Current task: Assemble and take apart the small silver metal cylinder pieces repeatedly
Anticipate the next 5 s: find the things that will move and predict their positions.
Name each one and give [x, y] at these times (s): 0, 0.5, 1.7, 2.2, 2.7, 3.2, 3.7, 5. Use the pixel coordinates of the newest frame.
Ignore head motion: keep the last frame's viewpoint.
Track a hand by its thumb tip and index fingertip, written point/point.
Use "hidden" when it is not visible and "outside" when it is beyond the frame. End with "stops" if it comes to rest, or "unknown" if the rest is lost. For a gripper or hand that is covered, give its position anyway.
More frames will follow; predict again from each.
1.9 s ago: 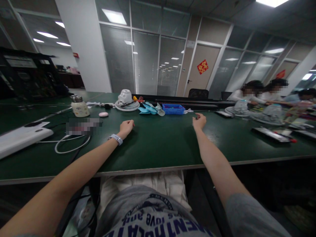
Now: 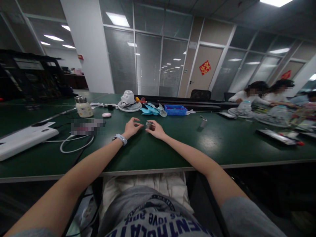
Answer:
small silver metal cylinder: [150, 125] [183, 116] [197, 123] [197, 123] [197, 122] [197, 121] [197, 121] [161, 122]
tiny dark metal insert: [143, 125] [142, 128] [141, 128] [154, 121] [197, 113] hidden hidden hidden
left hand: [143, 125]/[139, 121] [136, 122]/[138, 122] [133, 126]/[137, 126] stops
right hand: [146, 130]/[147, 122] [181, 118]/[183, 112] [144, 132]/[138, 130] [160, 123]/[154, 121] [199, 117]/[197, 113] [199, 118]/[197, 114] [196, 120]/[199, 116] [156, 124]/[158, 120]

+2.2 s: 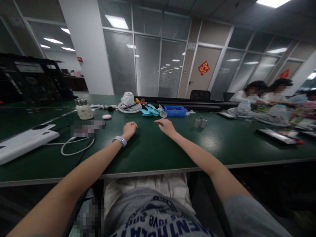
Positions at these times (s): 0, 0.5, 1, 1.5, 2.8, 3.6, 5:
small silver metal cylinder: [197, 123] [197, 122] [197, 122] [197, 121] [161, 122] [150, 127] [196, 123]
tiny dark metal insert: [155, 122] [196, 114] hidden hidden hidden [147, 118] [143, 129]
left hand: [133, 127]/[137, 128] [133, 127]/[137, 128] [133, 127]/[138, 128] [134, 127]/[138, 128] [135, 127]/[139, 127] [147, 119]/[145, 117] [134, 127]/[138, 126]
right hand: [160, 124]/[154, 122] [199, 118]/[197, 114] [199, 118]/[197, 114] [196, 121]/[199, 116] [157, 125]/[158, 120] [145, 130]/[147, 126] [178, 117]/[181, 111]

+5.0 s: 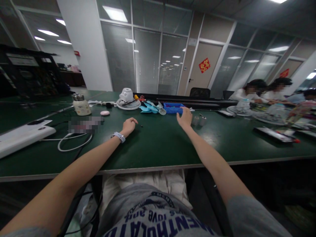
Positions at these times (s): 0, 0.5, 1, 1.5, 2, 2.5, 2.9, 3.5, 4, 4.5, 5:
small silver metal cylinder: [195, 121] [195, 121] [195, 121] [195, 121] [195, 121] [196, 120] [196, 120] [197, 120] [154, 120] [150, 125] [150, 124]
tiny dark metal insert: [142, 126] [141, 126] [160, 115] [199, 111] hidden hidden hidden hidden hidden [150, 120] [143, 121]
left hand: [133, 124]/[137, 123] [133, 124]/[137, 124] [133, 124]/[137, 124] [133, 124]/[137, 124] [133, 124]/[138, 125] [133, 124]/[138, 125] [133, 125]/[138, 125] [133, 125]/[138, 125] [137, 124]/[140, 123] [150, 120]/[149, 118] [143, 121]/[139, 117]
right hand: [178, 114]/[181, 109] [143, 130]/[138, 127] [165, 117]/[160, 115] [200, 116]/[198, 111] [198, 116]/[197, 112] [191, 122]/[196, 119] [192, 122]/[195, 121] [193, 120]/[196, 120] [149, 123]/[151, 119] [146, 127]/[147, 124] [145, 128]/[147, 123]

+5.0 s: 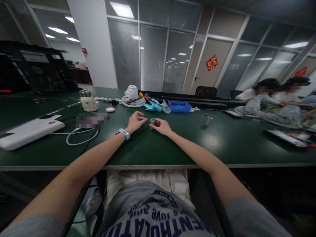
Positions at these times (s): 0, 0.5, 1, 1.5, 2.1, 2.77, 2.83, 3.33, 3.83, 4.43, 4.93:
small silver metal cylinder: [154, 122] [183, 114] [191, 117] [200, 120] [200, 120] [200, 120] [200, 120] [200, 120] [200, 120] [201, 119] [190, 116]
tiny dark metal insert: [148, 119] [147, 124] [147, 124] [145, 125] [188, 108] [202, 112] [202, 112] hidden hidden hidden hidden
left hand: [148, 119]/[144, 115] [142, 119]/[143, 118] [138, 121]/[142, 121] stops
right hand: [150, 126]/[151, 121] [179, 116]/[182, 113] [196, 116]/[206, 113] [147, 130]/[143, 126] [190, 111]/[186, 108] [204, 116]/[201, 112] [203, 116]/[201, 112] [200, 116]/[201, 113] [208, 116]/[205, 116] [201, 116]/[205, 118] [184, 117]/[189, 117]

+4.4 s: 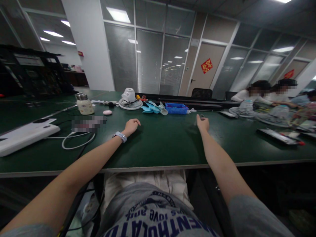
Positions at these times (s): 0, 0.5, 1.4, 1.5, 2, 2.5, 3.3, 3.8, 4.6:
small silver metal cylinder: [197, 120] [186, 117] [153, 125] [153, 124] [152, 124] [192, 116] [196, 121] stops
tiny dark metal insert: hidden hidden [152, 120] [152, 120] [146, 124] [144, 127] [144, 127] [144, 128] [198, 113]
left hand: [136, 124]/[140, 125] [136, 125]/[140, 125] [151, 120]/[152, 118] [151, 120]/[151, 118] [147, 126]/[145, 121] [139, 121]/[140, 120] [133, 123]/[137, 121] [134, 124]/[138, 122] [134, 124]/[139, 123]
right hand: [198, 117]/[201, 119] [181, 118]/[185, 118] [149, 127]/[150, 125] [148, 127]/[150, 126] [147, 126]/[150, 124] [188, 116]/[192, 117] [153, 124]/[151, 120] [147, 131]/[143, 129] [199, 116]/[199, 113]

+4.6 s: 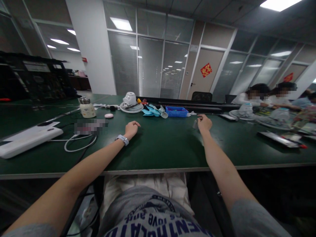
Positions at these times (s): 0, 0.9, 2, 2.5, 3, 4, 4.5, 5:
small silver metal cylinder: [195, 124] [195, 124] [197, 123] [163, 122] [153, 124] [151, 128] [152, 125] [191, 121]
tiny dark metal insert: [198, 116] [196, 118] hidden hidden hidden [152, 123] [146, 127] [146, 129]
left hand: [135, 127]/[140, 126] [135, 127]/[140, 127] [135, 127]/[140, 127] [136, 127]/[141, 127] [148, 123]/[150, 121] [152, 121]/[151, 120] [147, 129]/[145, 125] [143, 126]/[143, 125]
right hand: [199, 119]/[198, 116] [198, 120]/[196, 118] [193, 125]/[196, 124] [160, 125]/[161, 120] [152, 127]/[153, 121] [154, 126]/[154, 124] [148, 129]/[150, 125] [188, 121]/[191, 120]

